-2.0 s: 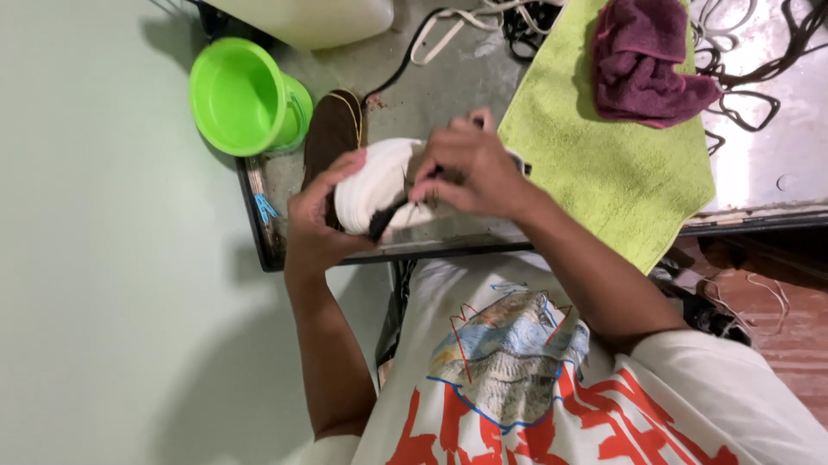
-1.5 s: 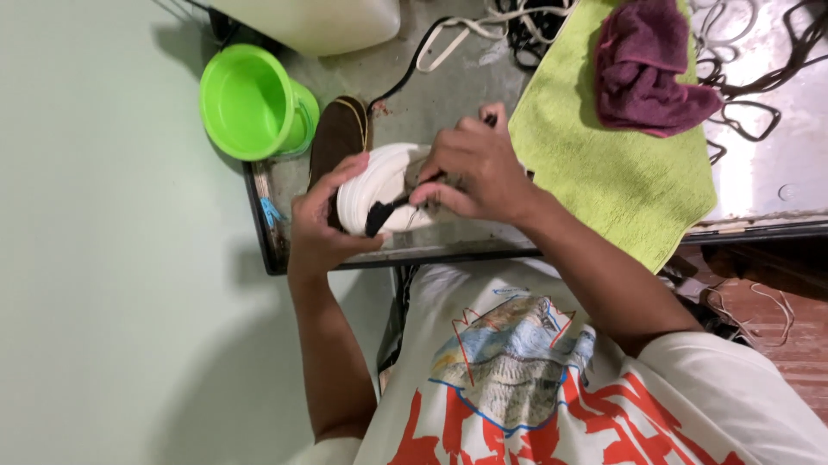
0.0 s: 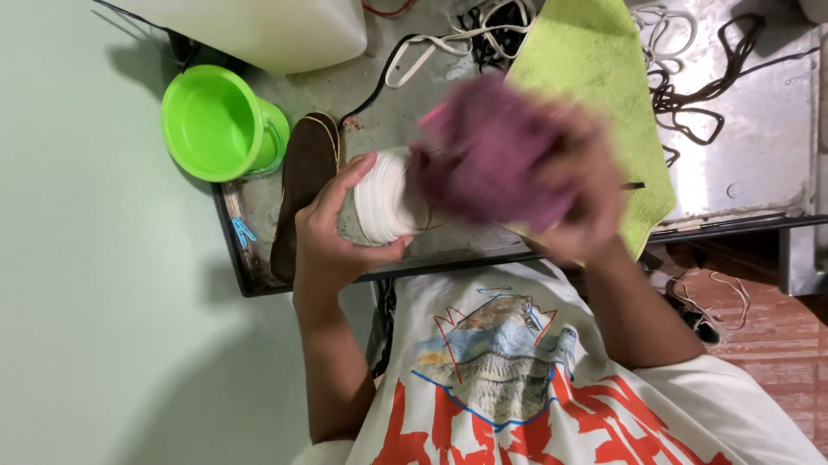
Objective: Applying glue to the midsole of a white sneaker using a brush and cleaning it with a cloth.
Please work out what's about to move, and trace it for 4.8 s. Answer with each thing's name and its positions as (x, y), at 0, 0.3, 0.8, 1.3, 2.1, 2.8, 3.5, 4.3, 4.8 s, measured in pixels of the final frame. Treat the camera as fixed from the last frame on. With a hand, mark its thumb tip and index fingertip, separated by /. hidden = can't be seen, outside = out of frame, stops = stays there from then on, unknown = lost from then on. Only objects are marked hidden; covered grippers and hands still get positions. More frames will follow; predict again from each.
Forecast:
white sneaker: (399, 196) (452, 167) (389, 213) (407, 241) (424, 222) (388, 205) (395, 184) (381, 178) (392, 179)
black brush: (624, 187) (624, 187) (624, 187) (624, 187) (624, 187) (624, 187) (624, 187) (620, 182) outside
purple cloth: (492, 152) (394, 213) (429, 182) (439, 176) (491, 147) (566, 103) stops
left hand: (402, 238)/(371, 163) (406, 219)/(374, 173) (411, 252)/(365, 172) (415, 266)/(387, 201) (399, 295)/(368, 227) (364, 258)/(307, 214) (375, 179)/(387, 155) (352, 168)/(342, 157) (374, 176)/(362, 169)
right hand: (526, 215)/(525, 173) (437, 278)/(400, 238) (458, 220)/(428, 188) (454, 188)/(431, 183) (510, 139)/(496, 117) (461, 181)/(462, 168) (526, 158)/(521, 149) (656, 186)/(652, 170) outside

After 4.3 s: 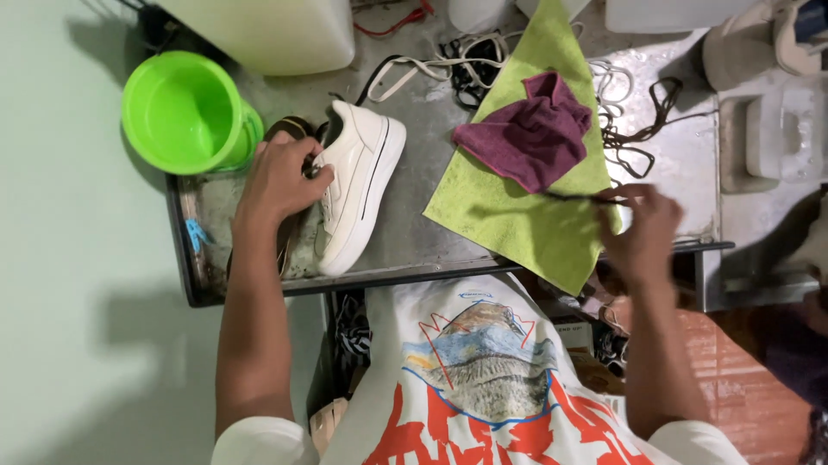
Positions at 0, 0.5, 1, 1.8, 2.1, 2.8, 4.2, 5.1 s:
white sneaker: (357, 183) (369, 185) (366, 181) (365, 162) (366, 181) (375, 178) (367, 172) (364, 169)
black brush: (585, 198) (820, 160) (818, 153) hidden hidden (425, 176) (399, 182) (404, 189)
left hand: (329, 171)/(319, 160) (353, 180)/(340, 172) (348, 180)/(336, 168) (352, 195)/(346, 195) (393, 224)/(382, 207) (367, 223)/(375, 208) (351, 221)/(363, 210) (348, 211)/(356, 211)
right hand: (606, 208)/(604, 194) outside (805, 174)/(806, 158) unknown

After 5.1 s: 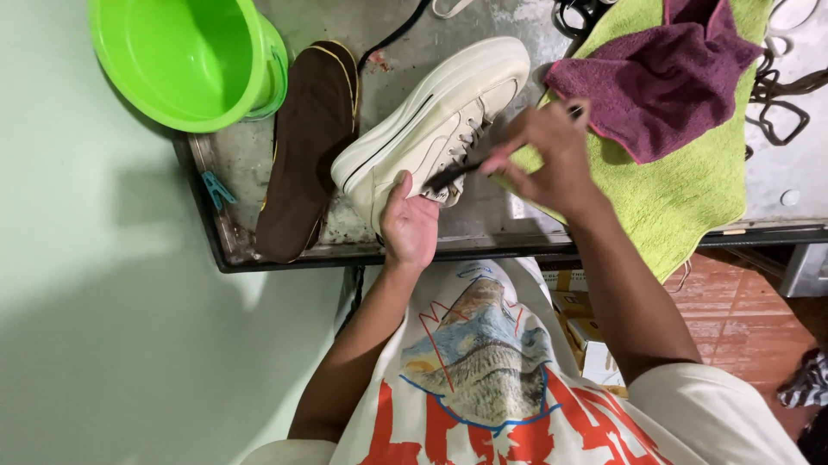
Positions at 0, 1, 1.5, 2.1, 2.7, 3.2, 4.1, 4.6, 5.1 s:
white sneaker: (427, 127) (423, 124) (424, 128) (427, 133) (429, 144) stops
black brush: (484, 163) (506, 146) (562, 138) (521, 138) (508, 133) (509, 141) (527, 131) (517, 144) (520, 145)
left hand: (405, 180)/(415, 180) (397, 179)/(418, 168) (438, 191)/(434, 177) (429, 184)/(434, 182) (439, 191)/(447, 189) (450, 184)/(452, 195) (459, 206)/(455, 198) (459, 215)/(455, 208) (459, 221)/(453, 206)
right hand: (484, 161)/(501, 154) (494, 149)/(512, 144) (570, 135)/(585, 138) (510, 140)/(528, 132) (504, 125)/(524, 129) (511, 126)/(525, 129) (524, 130)/(540, 130) (496, 155)/(507, 154) (501, 155)/(512, 152)

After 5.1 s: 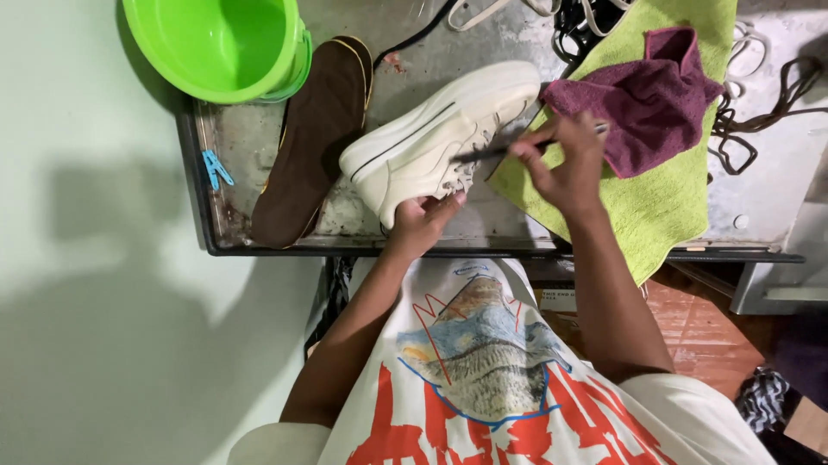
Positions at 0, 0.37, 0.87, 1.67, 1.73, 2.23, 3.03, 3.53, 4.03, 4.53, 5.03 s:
white sneaker: (435, 139) (433, 136) (432, 125) (460, 122) (464, 122) (462, 116) (486, 159) stops
black brush: (520, 147) (542, 129) (587, 108) outside outside (818, 196) (591, 169) (559, 164) (541, 165) (549, 156) (554, 158)
left hand: (453, 219)/(448, 206) (451, 217)/(441, 198) (456, 197)/(439, 167) (432, 109)/(449, 96) (434, 104)/(455, 94) (458, 159)/(435, 132) (455, 151)/(451, 134) (468, 158)/(457, 140) (465, 158)/(461, 139) (460, 153)/(455, 133) (455, 154)/(448, 132)
right hand: (502, 155)/(512, 153) (539, 126)/(556, 127) (585, 90)/(596, 93) outside outside unknown

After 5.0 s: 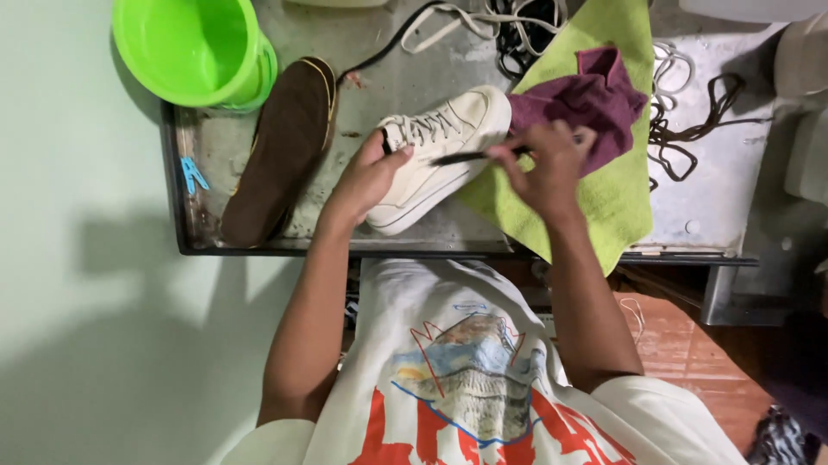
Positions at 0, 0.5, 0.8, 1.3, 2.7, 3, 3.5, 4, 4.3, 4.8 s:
white sneaker: (435, 155) (435, 152) (438, 146) (436, 141) (427, 143) (433, 140) (434, 135) (424, 146) (429, 144) (431, 146)
black brush: (494, 154) (484, 151) (470, 155) (473, 151) (454, 151) (462, 149) (488, 133) (467, 167) (465, 169) (491, 143)
left hand: (402, 151)/(400, 134) (401, 146)/(402, 131) (405, 151)/(405, 134) (400, 154)/(401, 137) (396, 154)/(385, 135) (401, 149)/(394, 135) (403, 145)/(405, 135) (384, 151)/(385, 148) (385, 147)/(387, 149) (394, 156)/(390, 143)
right hand: (490, 149)/(504, 152) (480, 148)/(497, 148) (464, 152)/(479, 154) (466, 147)/(479, 149) (451, 148)/(464, 147) (461, 146)/(475, 147) (481, 141)/(492, 141) (461, 166)/(477, 162) (453, 170)/(470, 165) (492, 142)/(500, 141)

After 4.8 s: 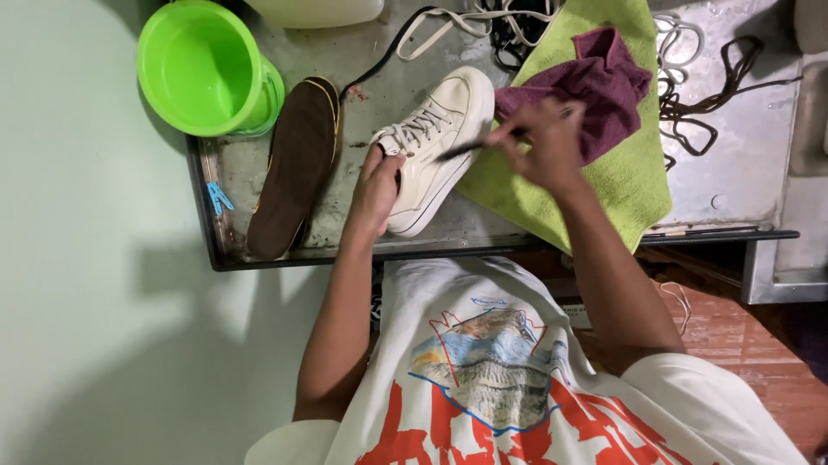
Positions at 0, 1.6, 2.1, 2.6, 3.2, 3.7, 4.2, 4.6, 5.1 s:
white sneaker: (433, 149) (409, 141) (418, 141) (412, 135) stops
black brush: (492, 139) hidden hidden hidden (452, 189) (451, 171) (455, 184) (451, 167) (453, 178)
left hand: (397, 162)/(394, 150) (361, 123)/(385, 139) (377, 123)/(407, 121) (373, 111)/(407, 116) (381, 114)/(406, 116) (381, 114)/(405, 118) (381, 113)/(403, 118) (384, 112)/(404, 117) (382, 120)/(403, 125)

